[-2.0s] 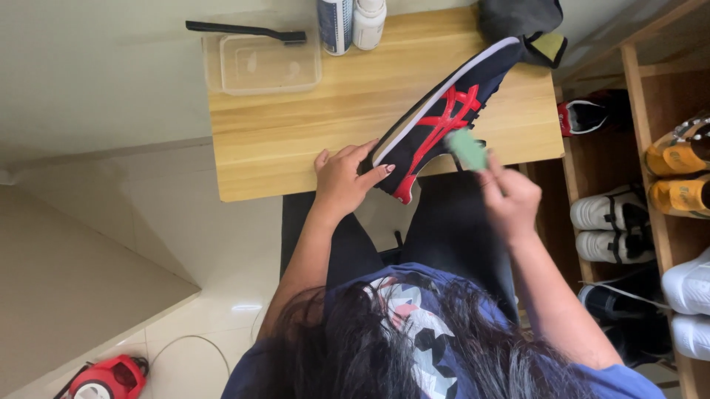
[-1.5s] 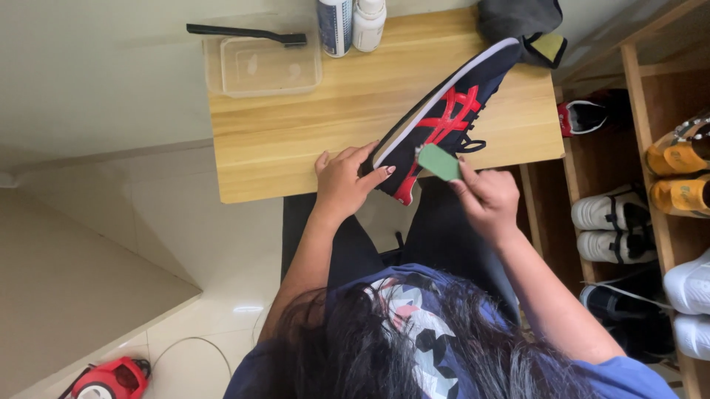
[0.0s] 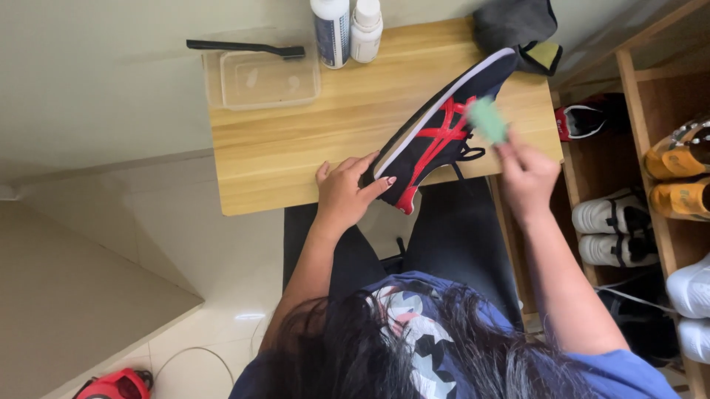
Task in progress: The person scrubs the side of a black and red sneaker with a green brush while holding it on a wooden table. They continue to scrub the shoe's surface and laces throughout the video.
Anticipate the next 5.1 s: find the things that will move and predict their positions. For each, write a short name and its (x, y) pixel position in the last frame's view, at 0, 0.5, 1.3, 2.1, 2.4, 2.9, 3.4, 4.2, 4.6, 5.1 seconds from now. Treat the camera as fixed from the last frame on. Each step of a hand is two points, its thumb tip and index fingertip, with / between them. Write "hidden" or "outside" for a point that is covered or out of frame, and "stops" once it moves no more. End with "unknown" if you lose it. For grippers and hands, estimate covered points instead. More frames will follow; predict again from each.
green scrub brush: (489, 123) (474, 134) (489, 110) (497, 100) (516, 85) (508, 83) (524, 75) (530, 75) (518, 82) (507, 83)
right hand: (497, 147)/(505, 135) (481, 153)/(492, 136) (490, 127)/(503, 107) (501, 121)/(513, 104) (520, 108)/(529, 93) (516, 106)/(525, 91) (532, 101)/(538, 87) (536, 101)/(544, 85) (525, 108)/(535, 93) (515, 110)/(526, 94)

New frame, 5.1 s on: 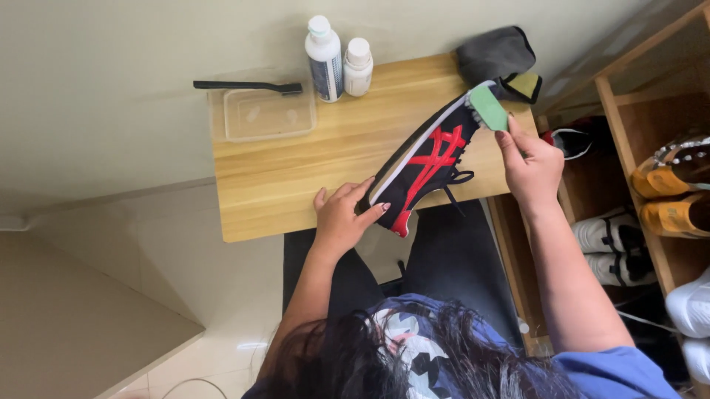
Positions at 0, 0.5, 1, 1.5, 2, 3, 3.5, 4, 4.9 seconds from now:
green scrub brush: (490, 111) (495, 111) (517, 102) (496, 114) (473, 127) (497, 114) (465, 138) (473, 145) (446, 168)
right hand: (500, 135)/(509, 120) (503, 137)/(509, 128) (523, 125)/(533, 112) (507, 139)/(515, 126) (485, 150)/(492, 133) (505, 137)/(511, 131) (470, 162)/(479, 148) (482, 168)/(491, 152) (459, 189)/(468, 175)

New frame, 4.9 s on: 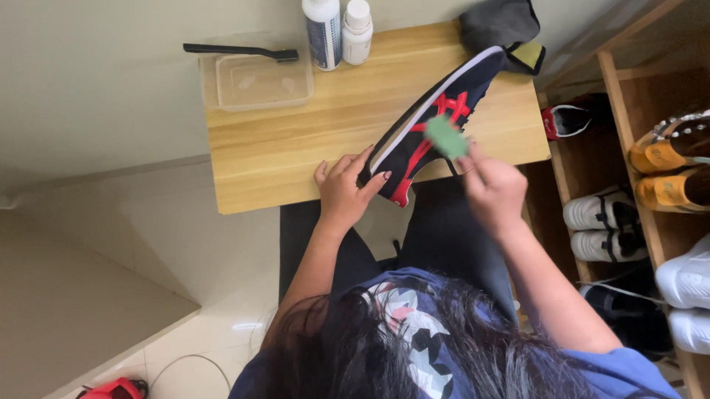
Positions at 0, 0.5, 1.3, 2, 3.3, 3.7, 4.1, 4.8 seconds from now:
green scrub brush: (448, 140) (443, 155) (444, 162) (448, 144) (410, 179) (441, 146) (412, 173) (454, 134)
left hand: (386, 175)/(371, 147) (387, 174)/(373, 147) (387, 173)/(372, 148) (387, 172)/(371, 147) (417, 205)/(372, 153) stops
right hand: (461, 162)/(470, 147) (457, 174)/(465, 168) (453, 183)/(460, 170) (457, 169)/(464, 156) (429, 194)/(430, 177) (455, 170)/(460, 153) (432, 187)/(433, 171) (470, 158)/(477, 151)

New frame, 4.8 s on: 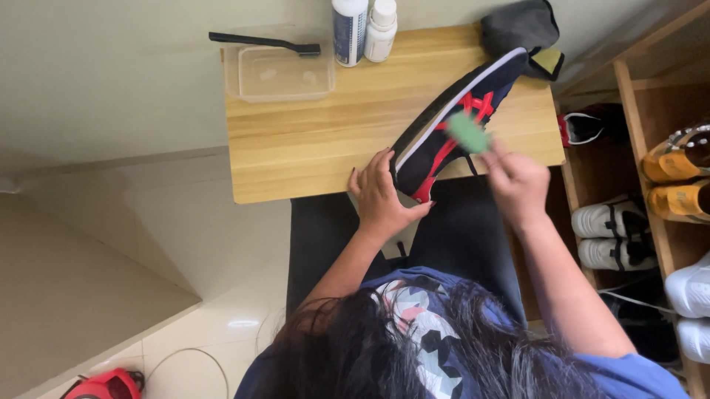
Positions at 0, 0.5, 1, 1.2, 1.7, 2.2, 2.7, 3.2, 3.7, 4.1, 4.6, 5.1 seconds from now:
green scrub brush: (470, 135) (454, 151) (465, 142) (488, 127) (484, 136) (448, 159) (459, 148) (451, 115) (312, 61) (301, 78) (303, 75) (304, 53)
beige door: (67, 289) (67, 289) (67, 289) (67, 289) (67, 289) (67, 289) (67, 289) (67, 289) (67, 289) (67, 289) (67, 289) outside
left hand: (429, 205)/(391, 151) (431, 206)/(390, 152) (429, 205)/(389, 151) (427, 205)/(390, 151) (428, 206)/(390, 152) (431, 200)/(388, 149) (401, 164)/(396, 143) (400, 163)/(396, 142) (400, 166)/(394, 143) (399, 167)/(396, 142) (324, 193)/(322, 180) outside
right hand: (485, 159)/(492, 153) (466, 172)/(472, 156) (478, 164)/(485, 151) (494, 150)/(502, 135) (489, 157)/(498, 143) (460, 179)/(465, 164) (469, 170)/(476, 155) (463, 140)/(471, 119) (337, 74)/(334, 65) (322, 81)/(324, 84) (324, 78)/(324, 80) (329, 65)/(325, 56)

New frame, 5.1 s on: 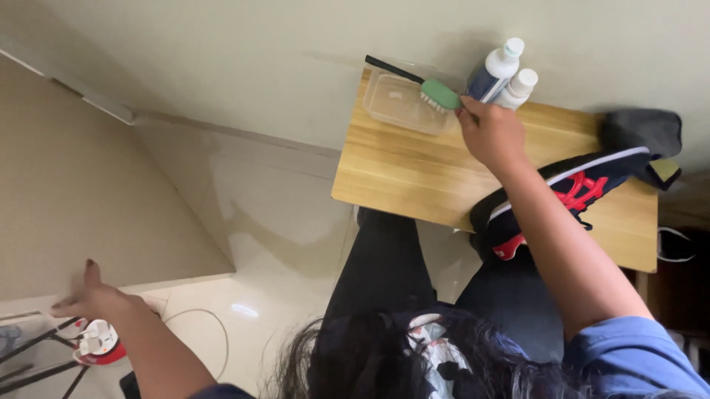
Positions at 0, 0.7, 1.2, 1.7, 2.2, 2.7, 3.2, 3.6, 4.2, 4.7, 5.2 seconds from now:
green scrub brush: (442, 96) (467, 104) (539, 142) (578, 216) (562, 218) (543, 225) (545, 222) (567, 213) (529, 224) (543, 227) (550, 230)
beige door: (94, 199) (146, 159) (177, 148) (263, 180) stops
left hand: (92, 262)/(47, 309) (196, 176)/(148, 182) (256, 183)/(205, 183) (516, 263)/(491, 194) (511, 255)/(497, 201) (515, 258)/(495, 201) (503, 246)/(493, 200) stops
right hand: (461, 113)/(457, 104) (485, 126)/(486, 110) (556, 170)/(562, 152) (576, 243)/(588, 231) (570, 247)/(574, 234) (557, 251)/(563, 240) (562, 247)/(569, 234) (572, 244)/(579, 229) (551, 247)/(555, 236) (550, 252)/(559, 240) (551, 256)/(560, 244)

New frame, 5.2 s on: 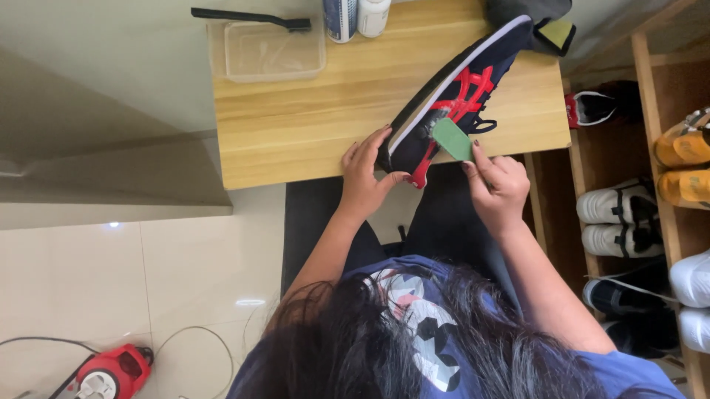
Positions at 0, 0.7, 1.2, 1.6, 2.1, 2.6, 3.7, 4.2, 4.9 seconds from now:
green scrub brush: (454, 141) (431, 154) (425, 143) (429, 139) (450, 124) (453, 116) (458, 92) (461, 114) (466, 123)
right hand: (463, 167)/(466, 152) (458, 169)/(459, 154) (453, 159)/(450, 145) (456, 155)/(452, 142) (477, 142)/(475, 127) (471, 135)/(473, 120) (491, 100)/(477, 96) (486, 128)/(478, 119) (482, 147)/(490, 126)

